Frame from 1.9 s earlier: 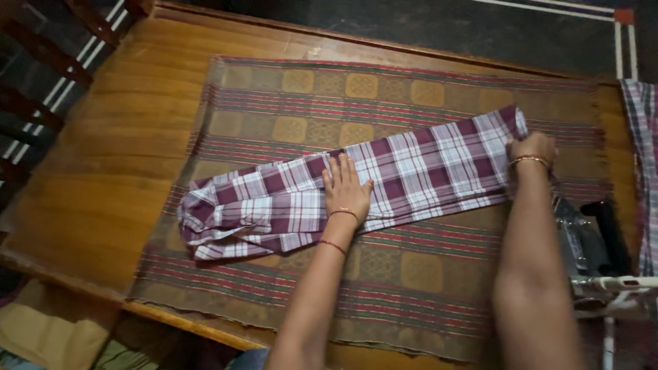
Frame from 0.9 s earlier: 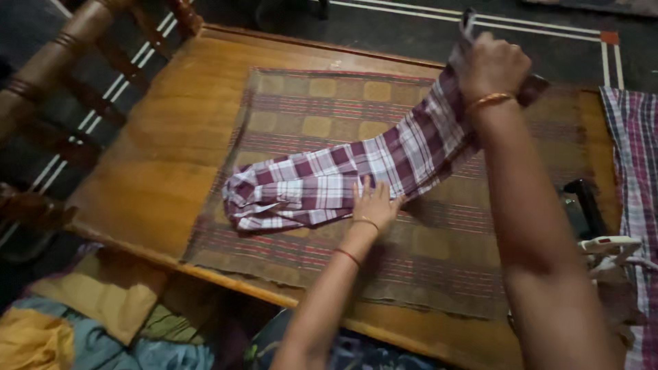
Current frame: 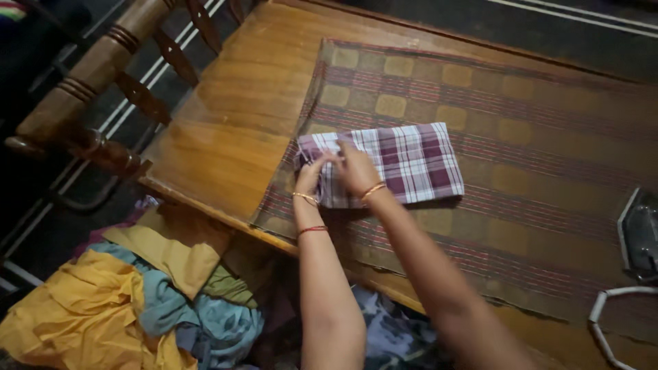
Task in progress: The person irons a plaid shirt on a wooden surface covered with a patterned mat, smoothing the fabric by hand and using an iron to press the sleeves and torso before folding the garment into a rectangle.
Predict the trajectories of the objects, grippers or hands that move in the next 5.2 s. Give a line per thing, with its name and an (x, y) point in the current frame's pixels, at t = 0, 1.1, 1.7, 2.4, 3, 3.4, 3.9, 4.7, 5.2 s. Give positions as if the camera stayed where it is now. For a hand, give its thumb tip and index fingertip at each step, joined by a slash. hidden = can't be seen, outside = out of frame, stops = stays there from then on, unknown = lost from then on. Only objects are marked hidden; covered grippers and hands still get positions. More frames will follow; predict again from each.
maroon and white plaid shirt: (387, 165) (417, 184) (432, 192) (431, 196) (428, 192) (430, 195) (427, 192) (424, 185) (422, 185)
left hand: (330, 161)/(331, 152) (352, 176)/(349, 171) (371, 168)/(367, 159) (371, 172)/(364, 164) (367, 168)/(356, 162) (370, 169)/(358, 165) (408, 166)/(405, 155) (470, 226)/(474, 199) (425, 208)/(425, 183)
right hand: (333, 157)/(338, 142) (491, 186)/(491, 189) (494, 155)/(493, 153) (495, 167)/(505, 165) (484, 188)/(488, 175) (476, 206)/(496, 172) (496, 247)/(512, 211) (506, 241)/(499, 217) (500, 223)/(491, 201)

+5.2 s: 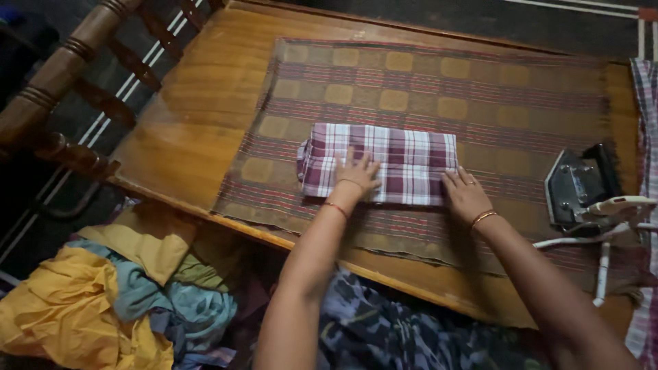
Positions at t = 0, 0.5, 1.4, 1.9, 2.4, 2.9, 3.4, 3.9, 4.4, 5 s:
left hand: (381, 184)/(380, 161) (313, 146)/(304, 149) (330, 160)/(327, 147) (329, 164)/(314, 141) (327, 165)/(327, 138) (331, 154)/(338, 146) (330, 159)/(320, 148) (357, 167)/(346, 161) (359, 162)/(351, 157) (333, 167)/(318, 159)
right hand: (453, 192)/(444, 172) (422, 173)/(433, 150) (416, 170)/(427, 148) stops

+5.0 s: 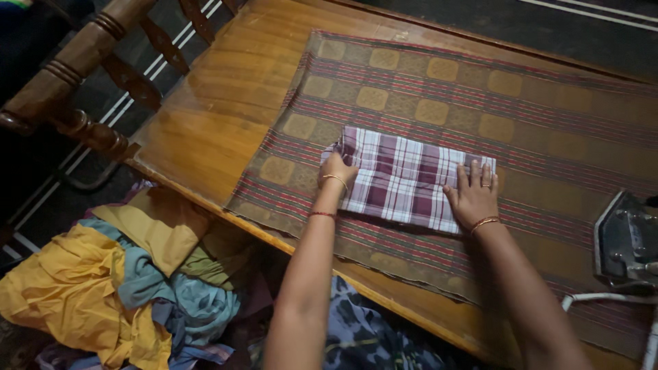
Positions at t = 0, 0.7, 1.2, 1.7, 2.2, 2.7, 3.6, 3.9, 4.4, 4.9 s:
maroon and white plaid shirt: (413, 180) (405, 178) (405, 181) (402, 181) (403, 180) (401, 183) (406, 181) (400, 178) (401, 182) (406, 188)
black and steel iron with white cord: (627, 238) (627, 238) (627, 238) (627, 238) (627, 238) (627, 238) (543, 218) (486, 195) (427, 179) (381, 148)
left hand: (356, 171)/(341, 161) (343, 160)/(337, 158) (342, 166)/(333, 160) (341, 165)/(330, 156) (327, 159)/(319, 156) (387, 181)/(377, 158) (416, 198)/(400, 165) (387, 186)/(377, 153) (372, 171)/(358, 142) (355, 172)/(337, 146)
right hand: (445, 185)/(461, 163) (457, 177)/(483, 156) (455, 177)/(478, 157) (450, 184)/(471, 160) (458, 218)/(458, 188) (624, 194)/outside (536, 197)/(554, 184) (481, 180)/(500, 162) (420, 166)/(432, 149) (374, 134)/(381, 120)

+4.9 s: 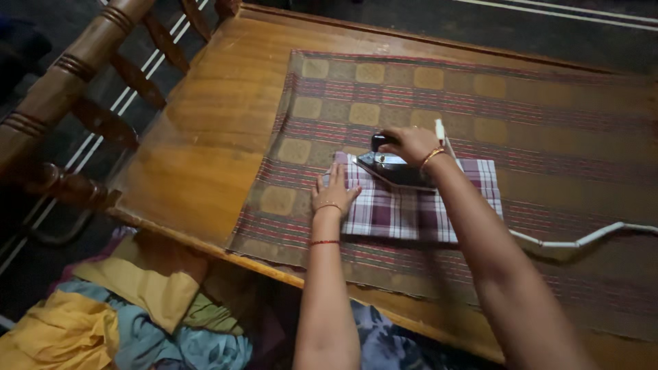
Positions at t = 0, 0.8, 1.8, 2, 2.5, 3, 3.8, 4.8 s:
black and steel iron with white cord: (397, 164) (397, 158) (493, 158) (501, 162) (515, 173) (488, 143) (381, 158) (426, 161)
left hand: (361, 187)/(340, 163) (358, 182)/(344, 162) (354, 183)/(341, 164) (354, 182)/(341, 164) (353, 182)/(339, 164) (351, 183)/(338, 164) (345, 180)/(338, 161) (345, 182)/(337, 164)
right hand: (380, 148)/(384, 134) (389, 139)/(388, 132) (507, 132)/(503, 126) (516, 133)/(512, 126) (532, 143)/(534, 137) (503, 128)/(498, 103) (379, 134)/(371, 132) (429, 134)/(425, 132)

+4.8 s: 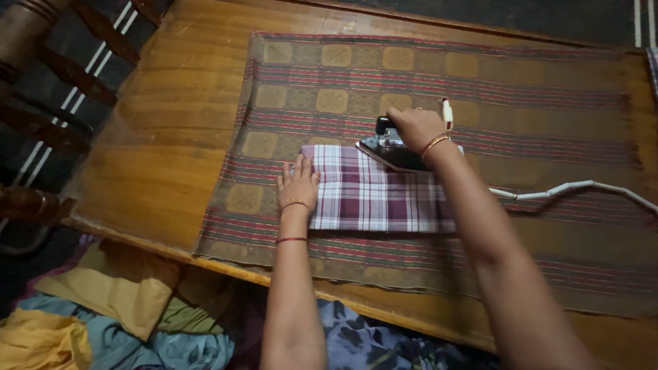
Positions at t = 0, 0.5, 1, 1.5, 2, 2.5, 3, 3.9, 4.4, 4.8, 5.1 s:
black and steel iron with white cord: (399, 148) (415, 143) (415, 143) (405, 144) (418, 144) (467, 145) (495, 164) (505, 201) (458, 205) (436, 199) (412, 197)
left hand: (318, 173)/(309, 155) (317, 172)/(308, 153) (317, 172)/(307, 155) (347, 169)/(337, 150) (356, 176)/(345, 153) (350, 175)/(340, 153) (348, 175)/(339, 155) (324, 177)/(317, 168) (319, 177)/(317, 166) (309, 174)/(297, 158) (308, 175)/(287, 167)
right hand: (401, 119)/(396, 117) (457, 144)/(459, 138) (524, 166)/(526, 159) (406, 126)/(401, 106) (419, 126)/(416, 121) (472, 125)/(476, 119) (508, 136)/(513, 132) (519, 183)/(526, 168) (462, 188)/(469, 170) (430, 184)/(437, 172) (403, 181)/(412, 175)

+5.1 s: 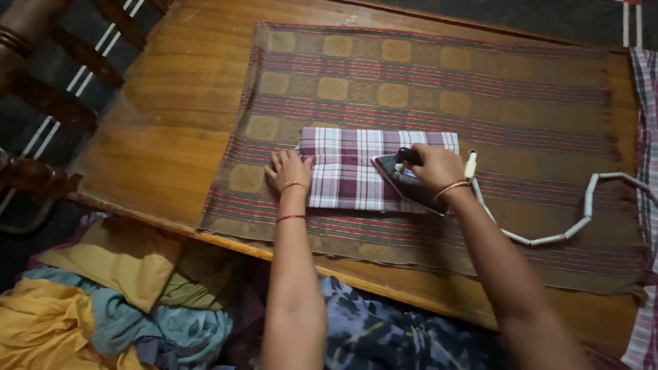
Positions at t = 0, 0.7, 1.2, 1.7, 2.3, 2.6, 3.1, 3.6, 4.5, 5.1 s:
black and steel iron with white cord: (412, 180) (376, 178) (355, 178) (340, 182) (326, 191) (326, 193) (338, 192) (342, 198) (357, 201) (363, 206)
left hand: (313, 159)/(292, 151) (305, 159)/(297, 161) (306, 159)/(299, 161) (307, 158)/(300, 158) (306, 159)/(301, 156) (300, 164)/(299, 156) (309, 177)/(307, 166) (308, 179)/(306, 167) (304, 174)/(306, 170) (299, 169)/(304, 173)
right hand: (405, 163)/(413, 158) (366, 164)/(375, 158) (344, 169)/(346, 155) (333, 175)/(333, 168) (317, 185)/(316, 182) (318, 186)/(317, 181) (332, 186)/(331, 182) (335, 191)/(333, 187) (351, 192)/(350, 189) (354, 195)/(356, 194)

